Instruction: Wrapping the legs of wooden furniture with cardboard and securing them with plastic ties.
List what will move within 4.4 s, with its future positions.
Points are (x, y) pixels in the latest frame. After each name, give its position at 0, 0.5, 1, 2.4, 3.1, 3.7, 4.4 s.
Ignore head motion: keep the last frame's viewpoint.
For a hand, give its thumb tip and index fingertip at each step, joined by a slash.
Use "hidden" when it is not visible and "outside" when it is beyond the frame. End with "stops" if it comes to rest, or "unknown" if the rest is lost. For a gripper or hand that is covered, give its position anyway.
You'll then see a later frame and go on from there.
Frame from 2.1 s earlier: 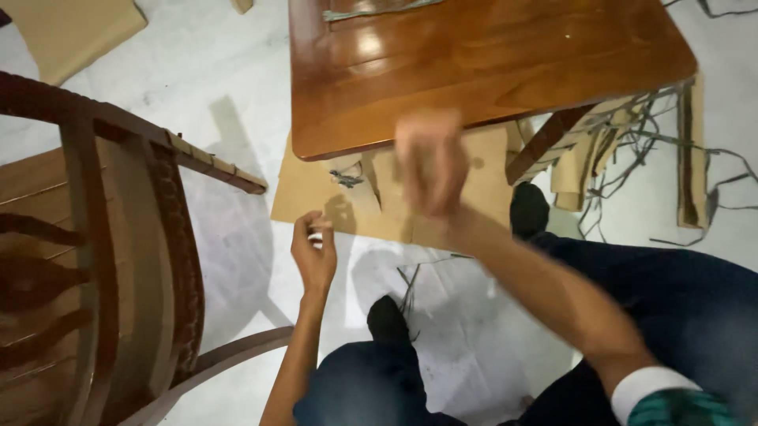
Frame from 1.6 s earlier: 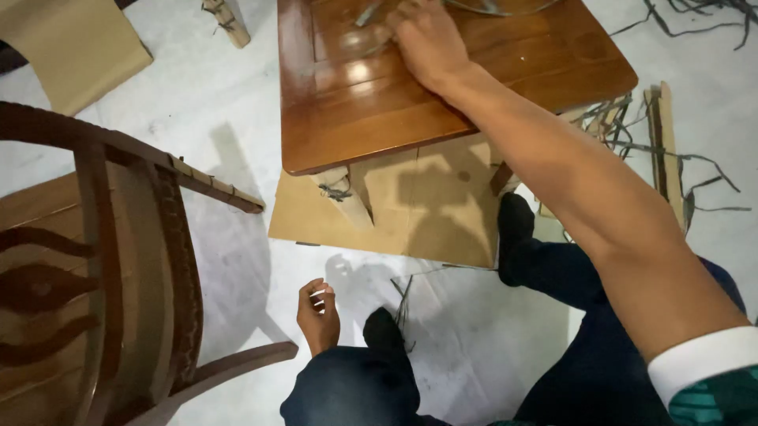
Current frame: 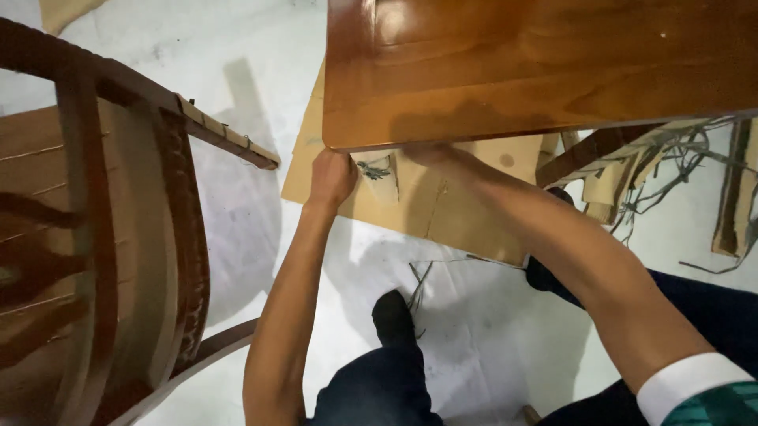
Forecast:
grey plastic tie: hidden (391, 148) (375, 179) (372, 187) (373, 180) (375, 179) (370, 183)
left hand: (347, 157)/(350, 152) (342, 185)/(343, 183) (359, 207)/(361, 201) (367, 189)/(362, 195) (341, 181)/(341, 185) (335, 172)/(335, 175) (338, 174)/(337, 177)
right hand: (417, 131)/(415, 122) (410, 163)/(404, 147) (392, 184)/(385, 182) (371, 188)/(374, 192) (393, 183)/(391, 188) (392, 182)/(393, 173) (374, 186)/(386, 187)

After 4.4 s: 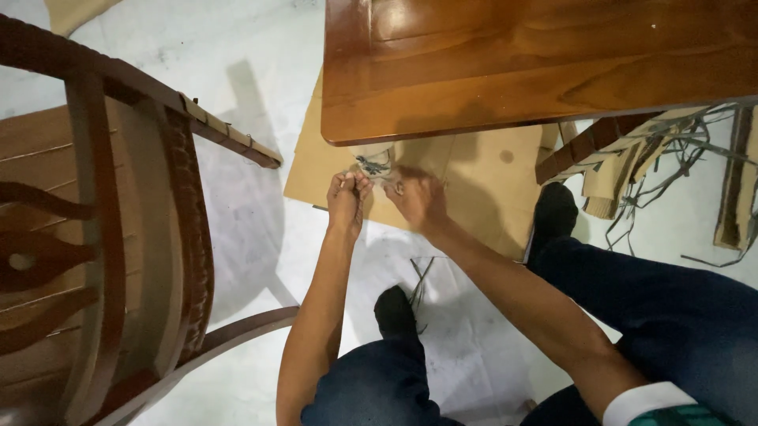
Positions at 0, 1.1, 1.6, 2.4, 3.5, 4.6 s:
left hand: (346, 173)/(345, 176) (366, 180)/(365, 183) (369, 181)/(370, 189) (369, 182)/(371, 183) (367, 184)/(363, 182) (355, 181)/(352, 181)
right hand: (382, 183)/(394, 184) (382, 184)/(378, 184) (370, 195)/(372, 193) (370, 190)/(374, 183) (375, 181)/(372, 180) (384, 178)/(375, 185)

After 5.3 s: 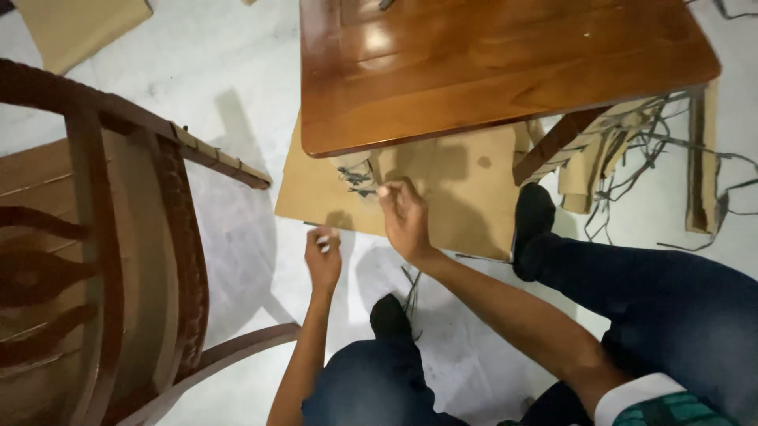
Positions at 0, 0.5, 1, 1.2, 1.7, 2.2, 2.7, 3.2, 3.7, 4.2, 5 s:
grey plastic tie: hidden hidden hidden (492, 115) (419, 170) (382, 198) (375, 210) (367, 214) stops
left hand: (335, 233)/(328, 231) (320, 319)/(316, 315) (343, 270)/(338, 268) (342, 243)/(338, 240) (329, 199)/(331, 187) (341, 210)/(340, 213) (352, 229)/(356, 225) (362, 235)/(364, 226) (369, 234)/(372, 228) (363, 218)/(360, 214) (364, 222)/(361, 223)

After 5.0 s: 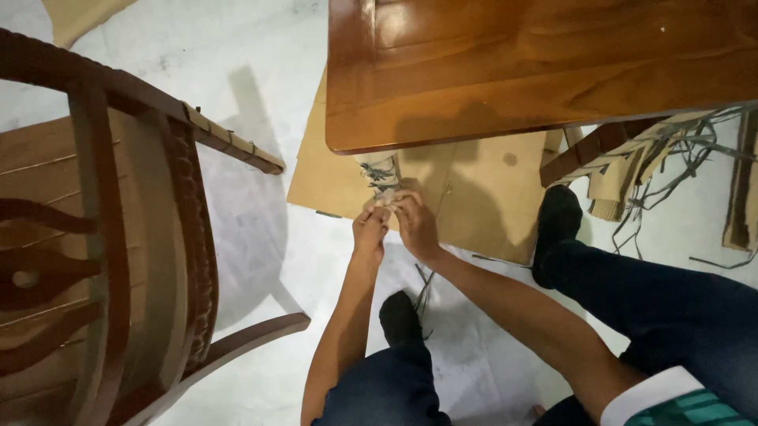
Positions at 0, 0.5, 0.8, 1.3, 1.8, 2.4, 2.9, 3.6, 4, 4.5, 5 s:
left hand: (380, 210)/(376, 210) (350, 192)/(346, 195) (352, 194)/(349, 196) (354, 191)/(352, 196) (377, 191)/(375, 197) (380, 199)/(381, 197) (380, 200)/(377, 209) (382, 202)/(379, 198) (378, 201)/(374, 198) (369, 198)/(367, 196) (335, 244)/(331, 229)
right hand: (394, 206)/(394, 206) (413, 198)/(416, 208) (408, 196)/(412, 200) (393, 198)/(390, 203) (397, 197)/(393, 196) (385, 208)/(382, 207) (387, 199)/(385, 200) (388, 198)/(386, 200) (388, 198)/(386, 205) (398, 196)/(394, 199) (617, 98)/(610, 87)

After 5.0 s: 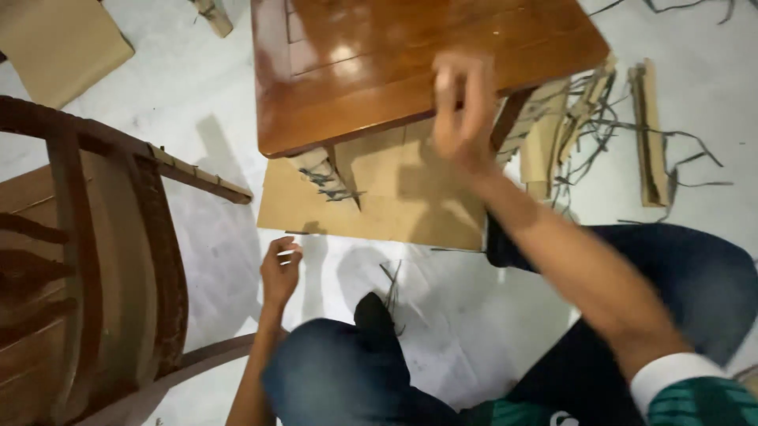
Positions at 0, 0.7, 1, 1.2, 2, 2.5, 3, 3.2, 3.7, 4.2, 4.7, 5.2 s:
tangled thin grey tie: (391, 290) (391, 290) (386, 294) (370, 291) (454, 212) (466, 211) (466, 211) (466, 211) (466, 211) (466, 211) hidden hidden
long grey plastic tie: hidden hidden hidden hidden (576, 158) (628, 135) outside outside (397, 412) (356, 254) (377, 234) (388, 240)
left hand: (298, 254)/(294, 241) (310, 322)/(304, 292) (397, 275)/(390, 270) (390, 310)/(381, 302) (475, 238)/(481, 228) (400, 272)/(401, 260) (432, 305)/(437, 276) (405, 328)/(414, 309) (338, 277)/(345, 271) (343, 247)/(353, 247) (370, 251)/(378, 253) (374, 254)/(381, 257)
right hand: (437, 82)/(432, 76) (516, 134)/(519, 129) (509, 169)/(504, 160) (572, 135)/(561, 126) (545, 198)/(542, 188) (608, 143)/(607, 147) (472, 301)/(465, 296) (422, 341)/(425, 334) (409, 303)/(409, 300) (418, 251)/(419, 250) (417, 141)/(424, 142) (446, 144)/(451, 149)

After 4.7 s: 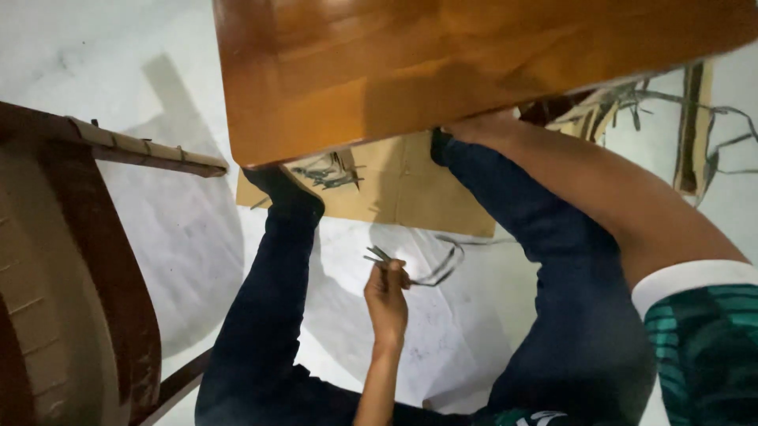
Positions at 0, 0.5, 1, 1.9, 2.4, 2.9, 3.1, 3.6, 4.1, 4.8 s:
long grey plastic tie: (434, 279) (452, 292) (504, 354) outside (414, 341) (423, 370) stops
grey plastic tie: hidden (486, 130) (560, 244) (390, 289) (422, 257) (372, 232) (367, 232) (351, 230) (350, 241) (350, 249)
left hand: (395, 262)/(404, 265) (399, 264)/(406, 268) (394, 266)/(400, 272) (363, 267)/(375, 265) (385, 275)/(386, 272) (323, 245)/(315, 234) (323, 247)/(318, 240) (332, 246)/(331, 245) (339, 252)/(341, 255) (355, 262)/(360, 269)
right hand: (444, 121)/(453, 123) (483, 131)/(487, 138) (563, 261)/(566, 252) (406, 303)/(402, 298) (424, 241)/(421, 244) (382, 211)/(382, 216) (396, 230)/(397, 235) (378, 233)/(377, 234) (361, 239)/(351, 234) (345, 244)/(347, 245)

